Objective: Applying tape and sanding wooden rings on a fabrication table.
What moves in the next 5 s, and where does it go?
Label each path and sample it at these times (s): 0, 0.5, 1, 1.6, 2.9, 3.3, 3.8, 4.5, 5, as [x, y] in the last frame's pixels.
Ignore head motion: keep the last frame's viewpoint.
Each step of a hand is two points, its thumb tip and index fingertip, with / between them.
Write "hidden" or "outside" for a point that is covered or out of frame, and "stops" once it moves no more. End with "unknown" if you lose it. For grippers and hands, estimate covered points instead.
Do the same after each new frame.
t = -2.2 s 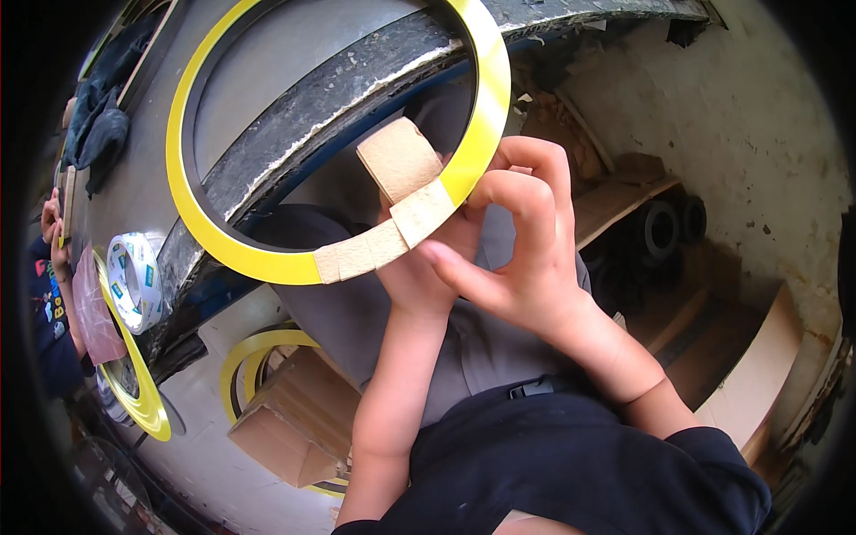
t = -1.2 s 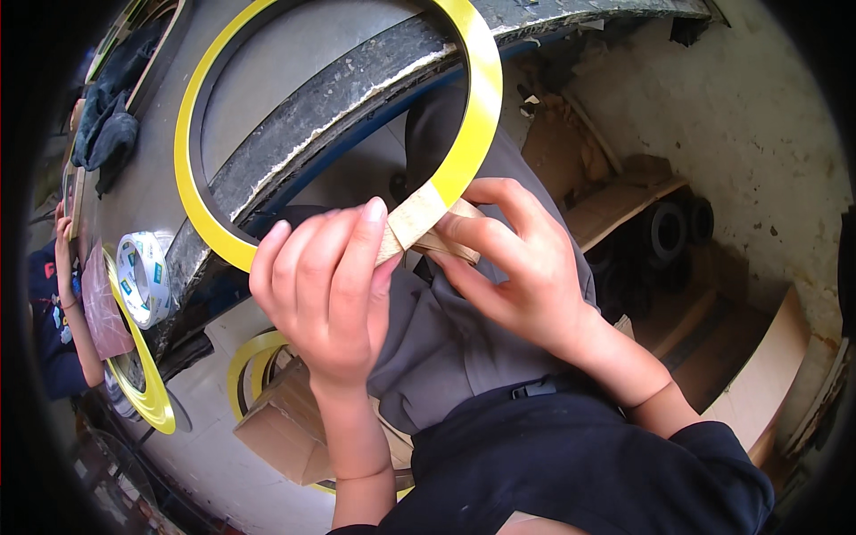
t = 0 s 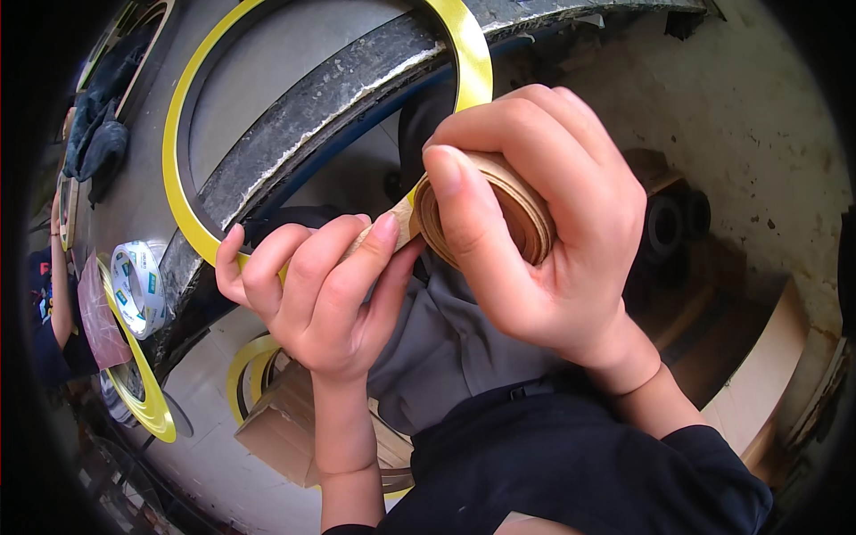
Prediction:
yellow-faced wooden ring: [328, 123] [323, 123] [325, 127] [325, 127] [317, 98] [320, 101] [317, 106] [315, 107] [311, 112]
brown crepe paper roll: [484, 214] [423, 181] [392, 166] [371, 157] [441, 215] [449, 234] [477, 269] [486, 268] [465, 229]
left hand: [409, 244]/[400, 224] [394, 243]/[387, 249] [411, 256]/[412, 216] [330, 189]/[384, 109] [348, 211]/[355, 181] [376, 233]/[363, 195] [377, 229]/[358, 192] [379, 226]/[370, 198] [397, 224]/[374, 200]
right hand: [464, 166]/[461, 154] [394, 132]/[405, 136] [334, 143]/[318, 127] [473, 145]/[496, 127] [434, 235]/[430, 215] [439, 249]/[432, 222] [462, 281]/[441, 254] [475, 274]/[445, 246] [446, 207]/[432, 166]

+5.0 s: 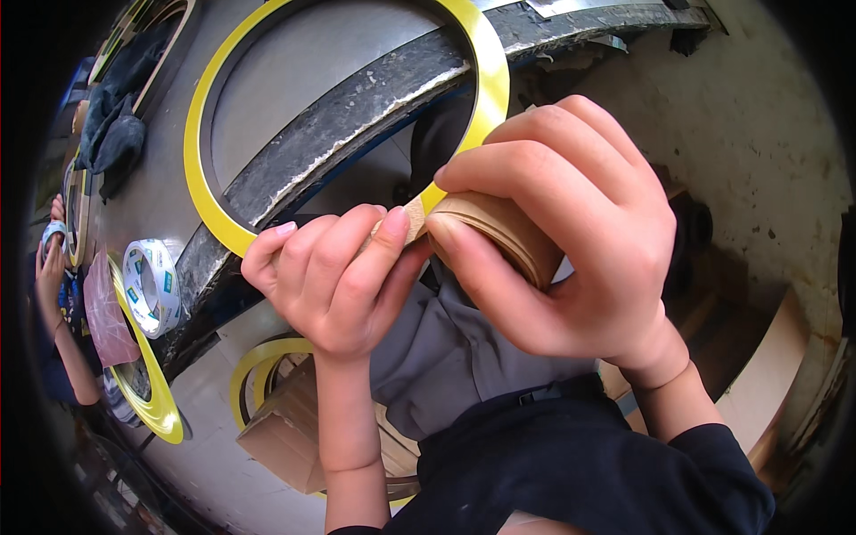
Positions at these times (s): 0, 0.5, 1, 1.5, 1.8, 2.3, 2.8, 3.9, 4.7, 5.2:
yellow-faced wooden ring: [345, 120] [343, 117] [342, 124] [355, 127] [355, 127] [355, 127] [355, 127] [354, 123] [356, 134] [356, 134]
brown crepe paper roll: [495, 238] [413, 154] [415, 195] [403, 208] [396, 207] [391, 165] [447, 240] [470, 242] [478, 249] [472, 254]
left hand: [423, 232]/[405, 208] [419, 240]/[396, 232] [415, 244]/[397, 240] [426, 260]/[441, 254] [341, 178]/[388, 135] [354, 190]/[408, 139] [401, 252]/[437, 197] [442, 236]/[417, 192] [386, 298]/[323, 272] [295, 327]/[276, 278]
right hand: [476, 217]/[469, 179] [399, 131]/[400, 133] [418, 118]/[421, 106] [424, 98]/[435, 82] [364, 117]/[386, 92] [470, 138]/[486, 143] [433, 291]/[463, 225] [466, 268]/[473, 248] [470, 268]/[478, 243] [467, 268]/[475, 241]

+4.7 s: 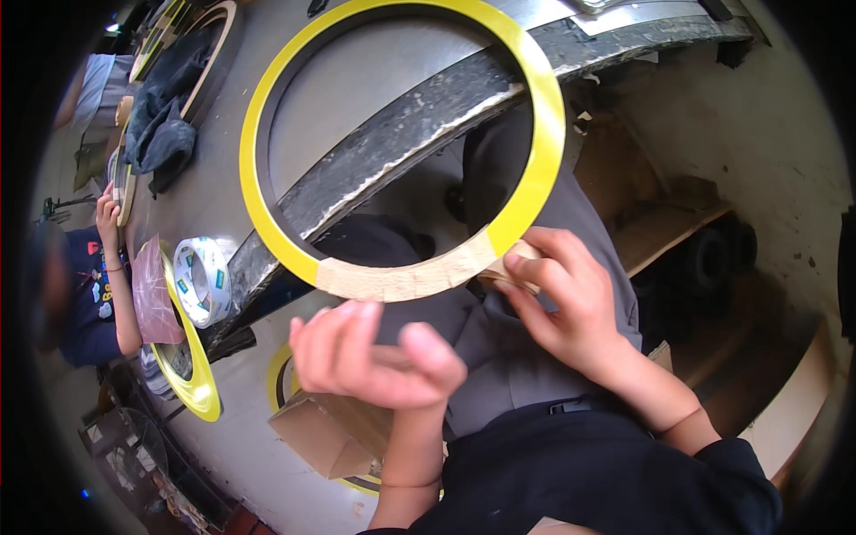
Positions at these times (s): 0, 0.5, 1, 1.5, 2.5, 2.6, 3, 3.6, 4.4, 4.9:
brown crepe paper roll: [515, 267] [509, 272] [509, 270] [508, 268] [550, 255] [535, 239] [515, 216] [495, 208] [481, 203] [530, 248]
left hand: [422, 315]/[364, 289] [336, 332]/[320, 288] [347, 334]/[371, 293] [440, 313]/[441, 281] [482, 258]/[458, 220] [483, 254]/[459, 224] [483, 256]/[446, 252] [474, 317]/[466, 309] [455, 229]/[491, 176] [482, 308]/[475, 289]

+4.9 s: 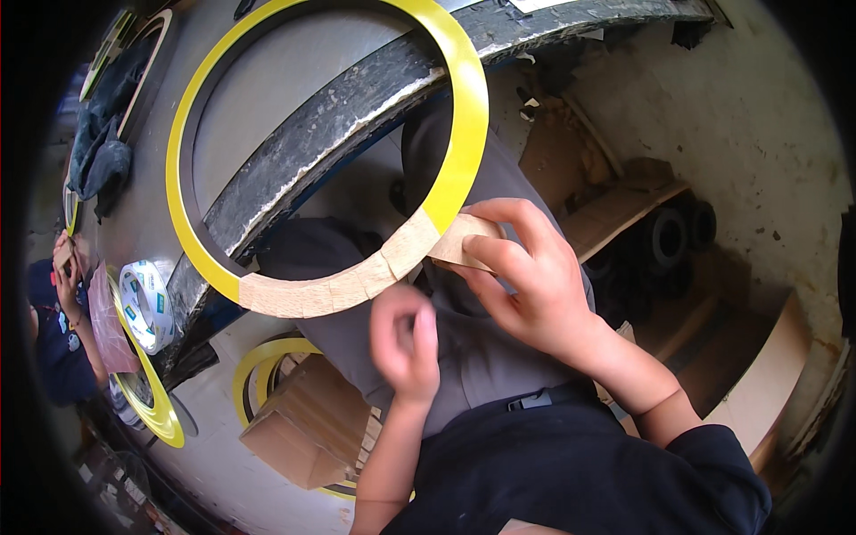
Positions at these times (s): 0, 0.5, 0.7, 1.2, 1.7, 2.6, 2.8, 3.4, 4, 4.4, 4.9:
yellow-faced wooden ring: [326, 151] [317, 144] [313, 135] [310, 136] [296, 141] [321, 148] [321, 148] [321, 148] [313, 133] [318, 125] [308, 119]
brown crepe paper roll: [472, 242] [485, 244] [537, 267] [465, 224] [387, 158] [360, 182] [368, 186] [387, 212] [413, 210] stops
left hand: [427, 308]/[419, 288] [402, 253]/[381, 223] [393, 248]/[366, 213] [403, 220]/[384, 211] [410, 219]/[377, 235] [320, 213]/[355, 155] [331, 220]/[367, 172] [403, 294]/[394, 262] [357, 243]/[372, 210] [352, 245]/[371, 203] [339, 231]/[354, 189]
right hand: [464, 271]/[474, 251] [472, 263]/[478, 248] [506, 283]/[497, 268] [432, 226]/[391, 179] [338, 188]/[362, 132] [275, 132]/[313, 95] [446, 250]/[474, 213] [403, 255]/[366, 239] [400, 242]/[381, 233] [403, 250]/[396, 267] [374, 193]/[360, 192]

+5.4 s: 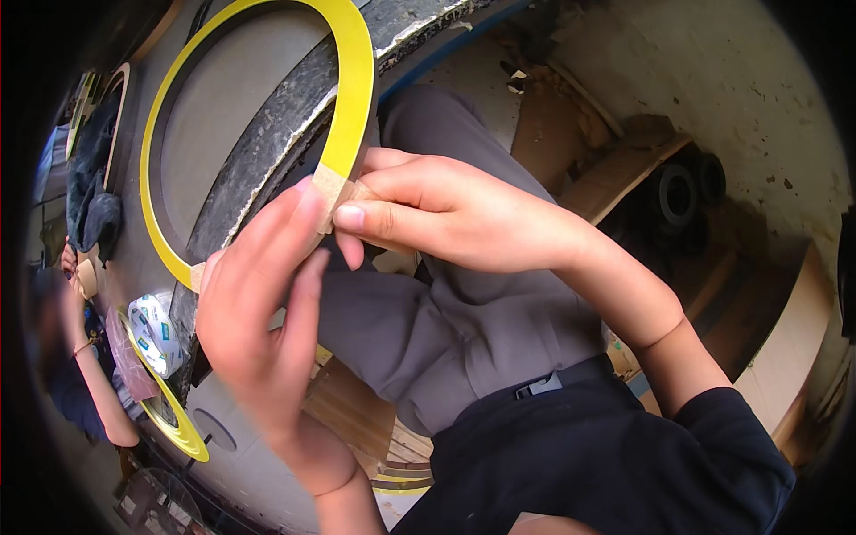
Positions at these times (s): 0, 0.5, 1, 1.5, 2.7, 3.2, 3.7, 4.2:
brown crepe paper roll: [365, 198] hidden hidden hidden [365, 212] [377, 190] [405, 8] outside
left hand: [308, 260]/[300, 191] [315, 244]/[285, 138] [324, 244]/[289, 146] [333, 231]/[314, 171] [345, 207]/[348, 213] [343, 192]/[347, 195] [355, 211]/[358, 202] [337, 203]/[352, 184]
right hand: [347, 223]/[363, 260] [339, 204]/[338, 209] [312, 196]/[299, 182] [354, 230]/[361, 255] [357, 253]/[373, 270] [358, 241]/[360, 245] [372, 46]/outside outside

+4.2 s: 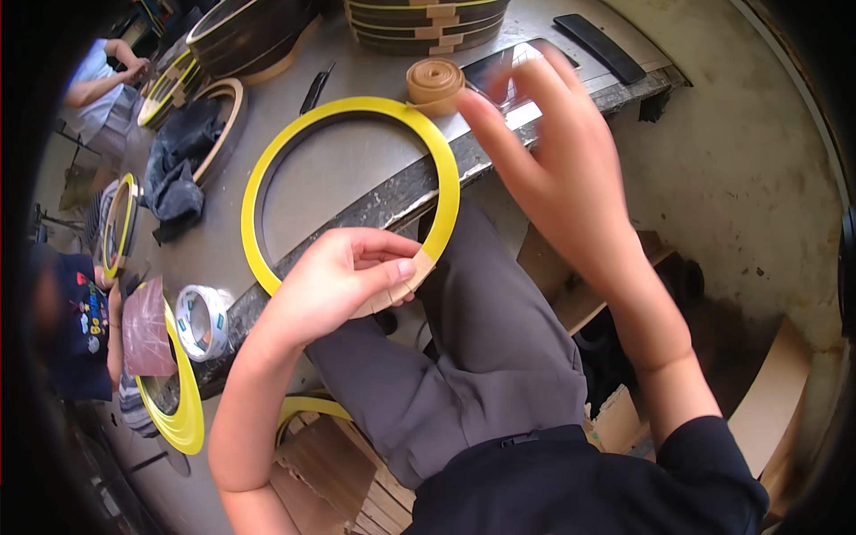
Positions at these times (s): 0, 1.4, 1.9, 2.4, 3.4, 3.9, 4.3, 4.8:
clear tape roll with printed white core: [202, 322] [202, 322] [202, 322] [204, 327] [434, 368] [445, 361] [450, 356] [473, 350]
left hand: [419, 266]/[421, 258] [431, 264]/[459, 256] [438, 263]/[457, 274] [434, 265]/[454, 276] [420, 268]/[433, 293] [408, 269]/[422, 278] [408, 274]/[422, 286] [407, 274]/[426, 280]
right hand: [455, 125]/[477, 111] [452, 249]/[481, 273] [227, 280]/[209, 261] [237, 290]/[233, 280] [470, 360]/[480, 365] [481, 366]/[478, 346] [476, 371]/[465, 368] [495, 328]/[487, 321]

